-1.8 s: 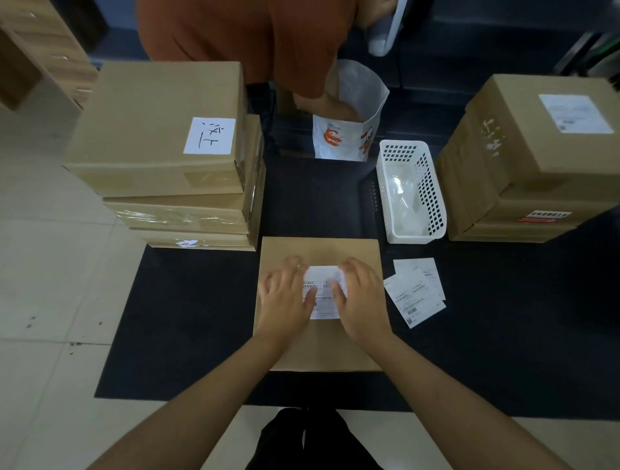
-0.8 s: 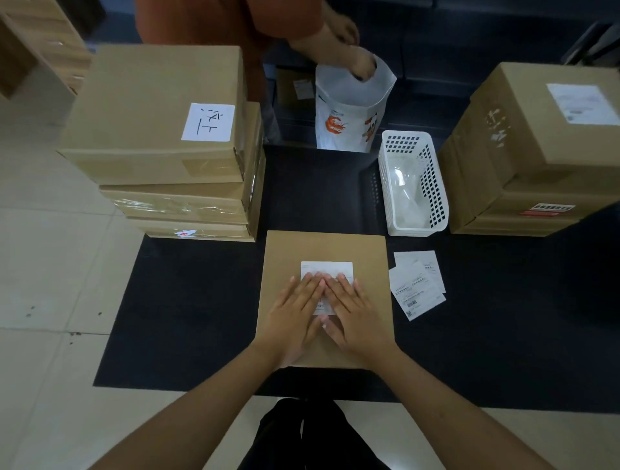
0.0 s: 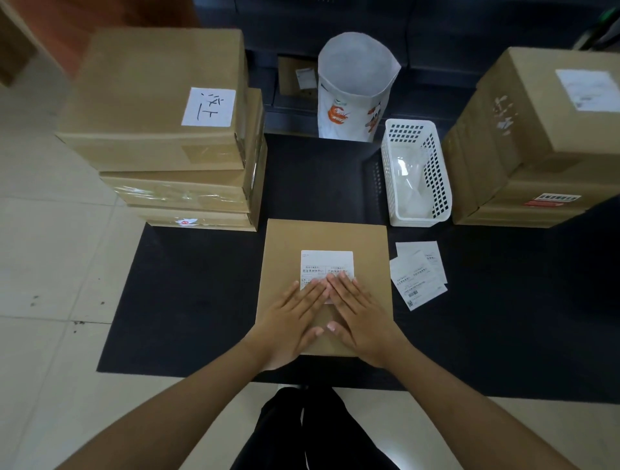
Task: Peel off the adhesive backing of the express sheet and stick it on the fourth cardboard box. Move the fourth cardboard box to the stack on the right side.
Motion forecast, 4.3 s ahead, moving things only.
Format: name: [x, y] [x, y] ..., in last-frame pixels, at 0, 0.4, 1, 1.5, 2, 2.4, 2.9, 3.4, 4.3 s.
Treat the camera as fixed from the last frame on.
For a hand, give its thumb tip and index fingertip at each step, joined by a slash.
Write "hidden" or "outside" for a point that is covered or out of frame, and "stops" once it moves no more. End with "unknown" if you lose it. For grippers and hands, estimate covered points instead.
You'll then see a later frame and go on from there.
cardboard box with shipping label and torn sticker residue: [325, 286] [325, 286] [325, 286] [326, 287] [338, 281] [338, 293] [419, 310] [521, 338] outside
left hand: [322, 322]/[321, 287] [307, 305]/[288, 275] [282, 298]/[258, 270] [282, 301]/[265, 290] [288, 293]/[272, 277] [281, 305]/[262, 283] [373, 324]/[345, 299] [496, 361]/[453, 336] outside/[586, 318]
right hand: [327, 316]/[331, 280] [339, 304]/[365, 269] [358, 297]/[384, 274] [373, 298]/[387, 300] [395, 298]/[402, 302] [400, 314]/[407, 315] [494, 333]/[488, 333] [616, 364]/[595, 362] outside

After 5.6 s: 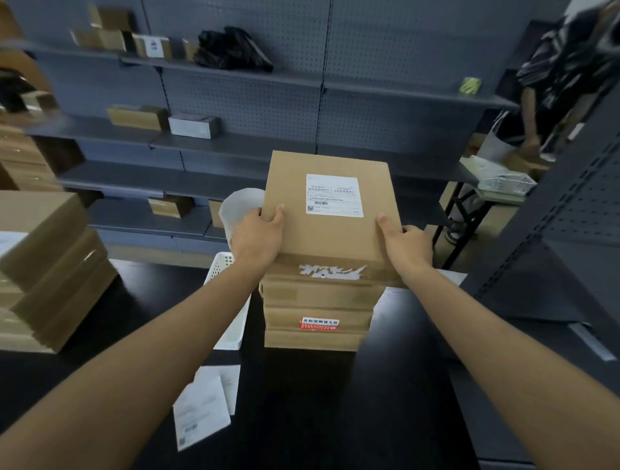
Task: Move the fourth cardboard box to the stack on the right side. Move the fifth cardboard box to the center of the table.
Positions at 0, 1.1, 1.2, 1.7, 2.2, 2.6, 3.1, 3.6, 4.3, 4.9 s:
cardboard box with shipping label and torn sticker residue: [330, 215] [343, 218] stops
cardboard box with handwritten note at its corner: [34, 233] [34, 233] [34, 233] [34, 233] [34, 233] [34, 233] [34, 233] [24, 242] [40, 247] [111, 273]
left hand: [280, 202]/[273, 216] [234, 233]/[228, 229] [223, 244]/[215, 241] [47, 351]/[54, 334] outside outside outside outside outside outside
right hand: [384, 212]/[387, 233] [292, 215]/[292, 209] [258, 251]/[258, 242] [140, 361]/[159, 334] [12, 411]/[38, 384] outside outside [0, 227]/[24, 244] [23, 229]/[49, 243] [113, 267]/[134, 281]

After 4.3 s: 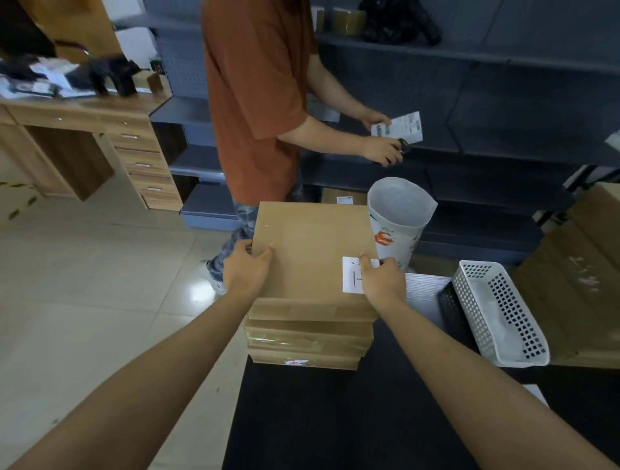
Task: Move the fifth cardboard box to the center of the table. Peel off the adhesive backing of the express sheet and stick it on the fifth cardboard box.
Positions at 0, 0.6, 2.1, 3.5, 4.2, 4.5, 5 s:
cardboard box with handwritten note at its corner: [314, 260] [437, 300] [466, 430] [484, 432] stops
white printed express sheet: [524, 433] [524, 433] [524, 433] [546, 423] [565, 389] [556, 395] [564, 408]
left hand: [269, 244]/[256, 243] [404, 286]/[381, 278] [461, 412]/[447, 379] [542, 404]/[532, 387] [563, 352]/[568, 359] [562, 357]/[561, 361] [570, 369]/[571, 373]
right hand: [367, 252]/[375, 265] [513, 301]/[509, 312] [559, 451]/[553, 439] [568, 416]/[567, 421] [602, 358]/[599, 362] [594, 362]/[585, 367] [605, 377]/[602, 385]

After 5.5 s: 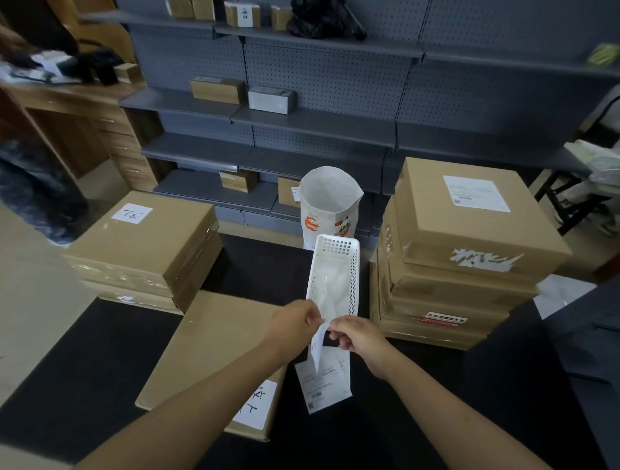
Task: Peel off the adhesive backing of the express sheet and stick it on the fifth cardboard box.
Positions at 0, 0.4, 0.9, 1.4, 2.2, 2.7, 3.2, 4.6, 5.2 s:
white printed express sheet: [319, 345] [319, 350] [321, 352] [321, 354] [247, 272] [263, 279] [284, 287] [234, 331] [227, 340]
translucent label backing paper: hidden hidden hidden hidden [350, 285] [334, 283] hidden hidden hidden
left hand: [320, 317]/[319, 316] [322, 325]/[328, 324] [323, 325]/[332, 327] [319, 329]/[321, 337] [239, 266]/[247, 272] [254, 269]/[261, 272] [285, 283]/[290, 286] [182, 312]/[188, 308] [200, 330]/[207, 321]
right hand: [330, 326]/[327, 330] [327, 324]/[322, 329] [328, 326]/[324, 331] [327, 336]/[327, 339] [353, 289]/[349, 291] [345, 277]/[347, 263] [286, 292]/[295, 293] [246, 322]/[245, 331] [237, 331]/[243, 336]

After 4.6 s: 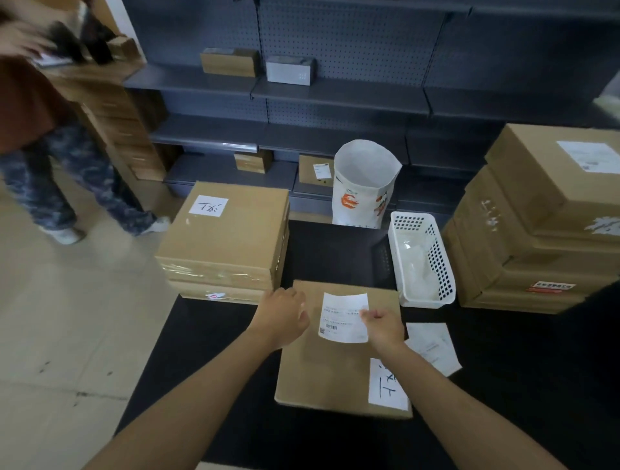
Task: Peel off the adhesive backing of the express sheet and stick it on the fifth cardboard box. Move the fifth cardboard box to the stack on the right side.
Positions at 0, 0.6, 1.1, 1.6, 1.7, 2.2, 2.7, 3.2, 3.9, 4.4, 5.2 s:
cardboard box with handwritten note at its corner: [344, 349] [344, 349] [344, 349] [344, 349] [344, 349] [344, 349] [344, 349] [344, 349] [344, 349] [343, 352] [432, 379]
white printed express sheet: [344, 318] [340, 327] [337, 327] [340, 327] [341, 330] [340, 333] [340, 333] [340, 333] [340, 333] [339, 336] [421, 352]
left hand: [305, 305]/[304, 300] [322, 321]/[322, 310] [335, 331]/[338, 302] [339, 326]/[337, 300] [339, 324]/[335, 302] [321, 319]/[309, 299] [339, 353]/[333, 325] [338, 370]/[332, 337] [324, 365]/[303, 336] [302, 355]/[285, 345] [391, 384]/[358, 366]
right hand: [364, 308]/[363, 317] [355, 318]/[362, 322] [334, 329]/[343, 308] [344, 323]/[349, 306] [339, 330]/[340, 306] [344, 328]/[373, 305] [337, 353]/[345, 325] [337, 363]/[343, 335] [349, 361]/[370, 336] [395, 360]/[398, 374] [506, 397]/[499, 411]

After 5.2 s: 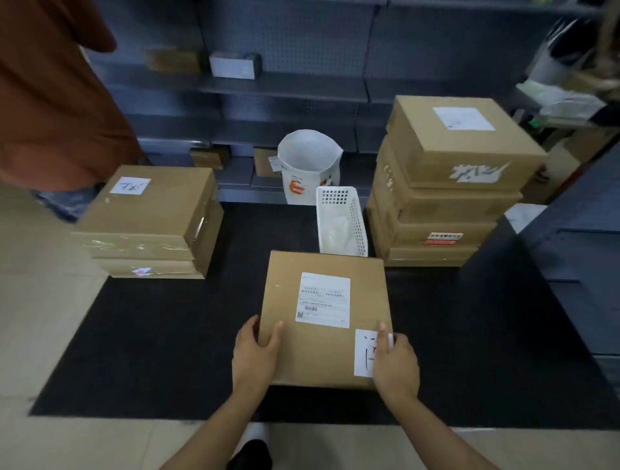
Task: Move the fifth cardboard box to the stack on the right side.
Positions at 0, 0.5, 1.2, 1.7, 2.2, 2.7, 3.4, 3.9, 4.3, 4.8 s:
cardboard box with handwritten note at its corner: [325, 319] [434, 338] [504, 326] [568, 311] [542, 250] [509, 241] [501, 237] [508, 235] stops
white printed express sheet: [324, 300] [432, 315] [500, 302] [563, 290] [541, 233] [507, 226] [501, 223] [510, 219] stops
left hand: [280, 322]/[260, 314] [397, 337]/[377, 334] [476, 320]/[448, 316] [554, 307]/[524, 305] [539, 247]/[501, 240] [507, 239]/[477, 233] [501, 237]/[470, 236] [505, 240]/[471, 239] [515, 259]/[487, 255] [523, 277]/[507, 263]
right hand: [384, 325]/[384, 341] [514, 350]/[506, 370] [589, 339]/[576, 354] outside [610, 250]/[598, 269] [563, 237]/[554, 251] [555, 235]/[547, 248] [574, 241]/[574, 248] [572, 255]/[569, 259] [574, 276]/[562, 268]

